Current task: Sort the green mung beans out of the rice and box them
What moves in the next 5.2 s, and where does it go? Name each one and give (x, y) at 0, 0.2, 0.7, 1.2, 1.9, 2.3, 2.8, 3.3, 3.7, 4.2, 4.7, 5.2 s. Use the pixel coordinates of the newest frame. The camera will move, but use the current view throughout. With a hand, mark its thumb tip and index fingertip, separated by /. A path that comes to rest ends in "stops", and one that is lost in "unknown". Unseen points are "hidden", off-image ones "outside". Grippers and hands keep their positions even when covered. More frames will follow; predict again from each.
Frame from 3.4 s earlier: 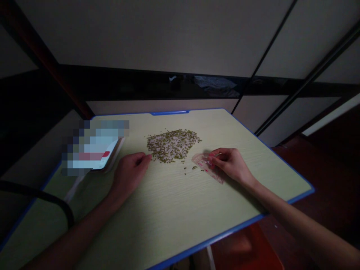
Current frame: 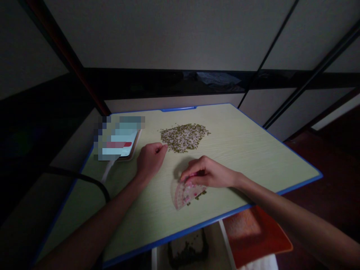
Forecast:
clear pink plastic protractor: (186, 192) (198, 177) (201, 190) (189, 207) (190, 218) (200, 186) (216, 123) (217, 125) (218, 127) (219, 131) (217, 133) (218, 137)
small batch of green mung beans: (197, 197) (201, 197) (200, 202) (197, 218) (195, 231) hidden hidden hidden hidden hidden hidden hidden
small batch of green mung beans: hidden hidden hidden hidden hidden hidden hidden hidden (209, 141) (209, 141) (209, 141) (213, 147)
right hand: (185, 185)/(179, 186) (196, 170)/(194, 171) (200, 183)/(201, 182) (187, 198)/(186, 198) (190, 210)/(187, 208) (197, 178)/(193, 177) (220, 120)/(217, 117) (218, 125)/(218, 122) (220, 125)/(219, 122) (222, 131)/(220, 127) (220, 134)/(218, 129) (221, 136)/(217, 133)

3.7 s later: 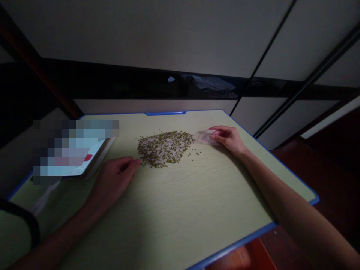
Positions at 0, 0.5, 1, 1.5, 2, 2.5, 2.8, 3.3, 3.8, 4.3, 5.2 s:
clear pink plastic protractor: (206, 138) (207, 143) (205, 146) (205, 150) (207, 142) (206, 142) (204, 145) (203, 145) (203, 141) (203, 141) (200, 144)
small batch of green mung beans: (195, 154) (195, 154) (195, 154) (200, 163) stops
right hand: (209, 137)/(208, 132) (211, 143)/(209, 137) (208, 146)/(206, 140) (209, 150)/(206, 145) (209, 143)/(208, 138) (208, 142)/(207, 138) (207, 146)/(206, 141) (206, 146)/(204, 141) (205, 142)/(203, 137) (204, 142)/(202, 137) (203, 145)/(200, 140)

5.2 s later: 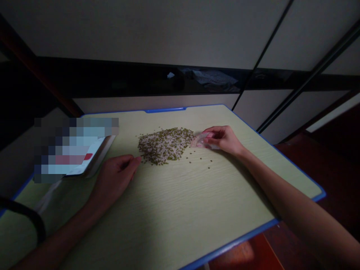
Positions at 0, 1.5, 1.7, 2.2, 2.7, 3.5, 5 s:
clear pink plastic protractor: (201, 140) (194, 139) (194, 139) (192, 143) (188, 149) (202, 144) (166, 195)
small batch of green mung beans: (200, 160) (200, 160) (200, 160) (200, 160) (200, 160) (200, 160) (179, 203)
right hand: (204, 141)/(201, 136) (199, 140)/(196, 135) (197, 141)/(195, 135) (196, 144)/(192, 138) (193, 149)/(188, 144) (203, 146)/(202, 138) (165, 196)/(161, 183)

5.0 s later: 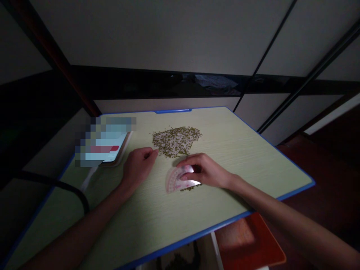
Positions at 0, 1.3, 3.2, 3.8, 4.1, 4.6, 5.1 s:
clear pink plastic protractor: (181, 179) (222, 180) (178, 229) (196, 213) (219, 144) (213, 124) (216, 123)
small batch of green mung beans: (190, 187) (195, 196) (181, 245) hidden hidden hidden hidden
right hand: (180, 180)/(175, 170) (222, 172)/(224, 171) (179, 223)/(170, 216) (197, 209)/(190, 196) (220, 141)/(218, 134) (214, 123)/(213, 119) (219, 120)/(219, 118)

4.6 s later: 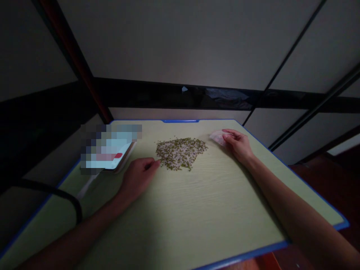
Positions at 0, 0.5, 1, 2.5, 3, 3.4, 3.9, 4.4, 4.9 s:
clear pink plastic protractor: (219, 138) (223, 137) (237, 131) (215, 145) stops
right hand: (221, 137)/(220, 133) (227, 135)/(226, 132) (241, 129)/(242, 127) (217, 143)/(214, 140) stops

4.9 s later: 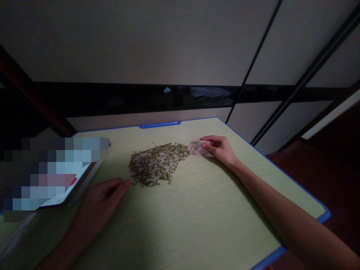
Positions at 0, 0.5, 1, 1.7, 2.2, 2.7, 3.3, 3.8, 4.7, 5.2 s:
clear pink plastic protractor: (199, 149) (196, 149) (196, 150) (195, 151) (198, 149) (196, 150) (195, 152) stops

